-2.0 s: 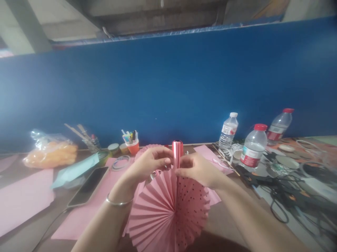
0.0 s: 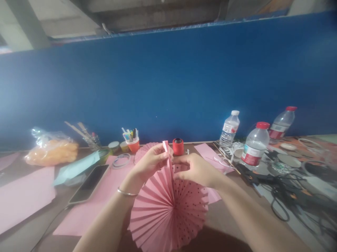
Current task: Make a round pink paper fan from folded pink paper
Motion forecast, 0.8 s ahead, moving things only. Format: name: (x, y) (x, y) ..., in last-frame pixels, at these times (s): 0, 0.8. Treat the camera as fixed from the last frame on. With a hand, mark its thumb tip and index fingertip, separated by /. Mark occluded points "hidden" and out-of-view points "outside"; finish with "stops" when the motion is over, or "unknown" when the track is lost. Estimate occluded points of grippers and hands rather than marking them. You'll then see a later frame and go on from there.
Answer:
left hand: (171, 154)/(172, 155) (167, 146)/(167, 148)
right hand: (174, 176)/(168, 162) (176, 162)/(173, 155)

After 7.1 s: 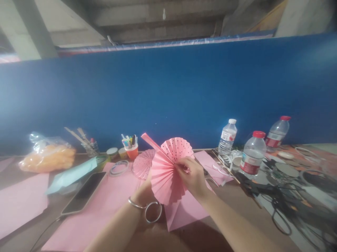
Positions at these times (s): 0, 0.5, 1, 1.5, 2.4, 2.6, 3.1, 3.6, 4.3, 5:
pink pleated paper fan with dark dots: (173, 167) (177, 162) (181, 161) (185, 189) (180, 189) (180, 190) (183, 203) (182, 211) (178, 204) (175, 143)
right hand: (179, 166)/(175, 166) (180, 163)/(178, 162) (182, 161)/(182, 162) (184, 161)/(181, 149) (185, 160)/(185, 163) (183, 163)/(180, 159) (181, 163)/(178, 161) (181, 165)/(180, 170) (191, 156)/(187, 161) (210, 141)/(208, 145)

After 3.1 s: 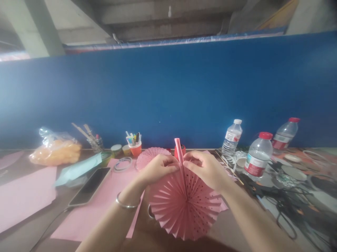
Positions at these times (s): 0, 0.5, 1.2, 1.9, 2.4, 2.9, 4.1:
pink pleated paper fan with dark dots: (186, 200) (186, 207) (181, 201) (179, 141) (186, 138) (178, 144) (193, 142)
left hand: (179, 167)/(180, 169) (183, 167)/(181, 171) (171, 159)/(170, 165) (157, 146)/(153, 148) (178, 169)/(181, 169) (148, 157)/(152, 157) (144, 150)/(144, 149)
right hand: (186, 161)/(183, 159) (186, 163)/(184, 168) (195, 155)/(192, 159) (215, 140)/(213, 145) (177, 160)/(173, 162) (183, 164)/(185, 169) (182, 167)/(189, 171)

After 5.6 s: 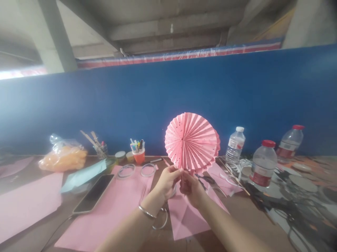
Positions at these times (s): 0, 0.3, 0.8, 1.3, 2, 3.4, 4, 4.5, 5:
pink pleated paper fan with dark dots: (200, 144) (212, 153) (201, 149) (191, 146) (196, 145) (201, 148) (196, 147) (185, 146) (182, 148)
pink pleated paper fan: (185, 141) (165, 138) (161, 141) (158, 145) (163, 146) (160, 144) (163, 145) (163, 151) (162, 148)
left hand: (183, 170)/(182, 171) (175, 163)/(176, 165) (169, 165)/(167, 165) (169, 168)/(167, 168) (172, 170)/(172, 170) (160, 166)/(157, 165) (164, 167)/(158, 166) (179, 174)/(176, 173) (180, 175)/(182, 173)
right hand: (183, 172)/(184, 175) (193, 169)/(195, 176) unknown

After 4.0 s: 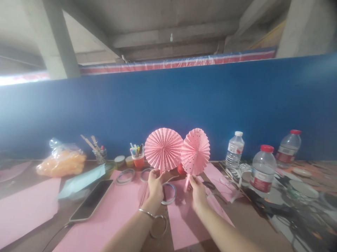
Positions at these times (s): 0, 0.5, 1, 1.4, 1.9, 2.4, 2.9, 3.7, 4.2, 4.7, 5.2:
pink pleated paper fan with dark dots: (196, 152) (185, 151) (182, 153) (188, 152) (184, 153) (182, 153) (179, 153) (163, 142) (156, 137) (158, 138) (158, 140)
pink pleated paper fan: (163, 149) (163, 156) (162, 153) (171, 157) (168, 154) hidden hidden hidden (153, 136) (158, 138) (158, 140)
left hand: (164, 172)/(159, 171) (180, 179)/(177, 178) (181, 180)/(182, 179) (183, 181)/(182, 180) (181, 179)/(179, 175) (180, 180)/(180, 177) (180, 181)/(180, 178) unknown
right hand: (190, 176)/(189, 180) (183, 179)/(183, 184) (182, 179)/(181, 183) (184, 178)/(182, 178) (183, 179)/(180, 178) (183, 180)/(180, 180) (181, 180)/(182, 184) (181, 184)/(183, 190) (179, 187)/(181, 192) (177, 188)/(179, 192) (176, 189)/(177, 193)

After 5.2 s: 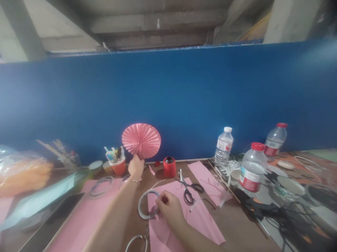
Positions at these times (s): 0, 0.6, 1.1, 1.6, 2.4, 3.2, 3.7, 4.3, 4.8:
thin white tape roll: (149, 204) (149, 204) (152, 204) (145, 197) (144, 194) stops
left hand: (142, 160)/(139, 158) (139, 166)/(138, 165) (155, 207)/(157, 187) (147, 205)/(150, 188) (157, 231)/(162, 202) (157, 227)/(163, 201) stops
right hand: (159, 201)/(161, 205) (160, 202)/(160, 207) (162, 201)/(162, 206) (196, 194)/(183, 190) (184, 181)/(182, 185) (220, 187)/(216, 183) unknown

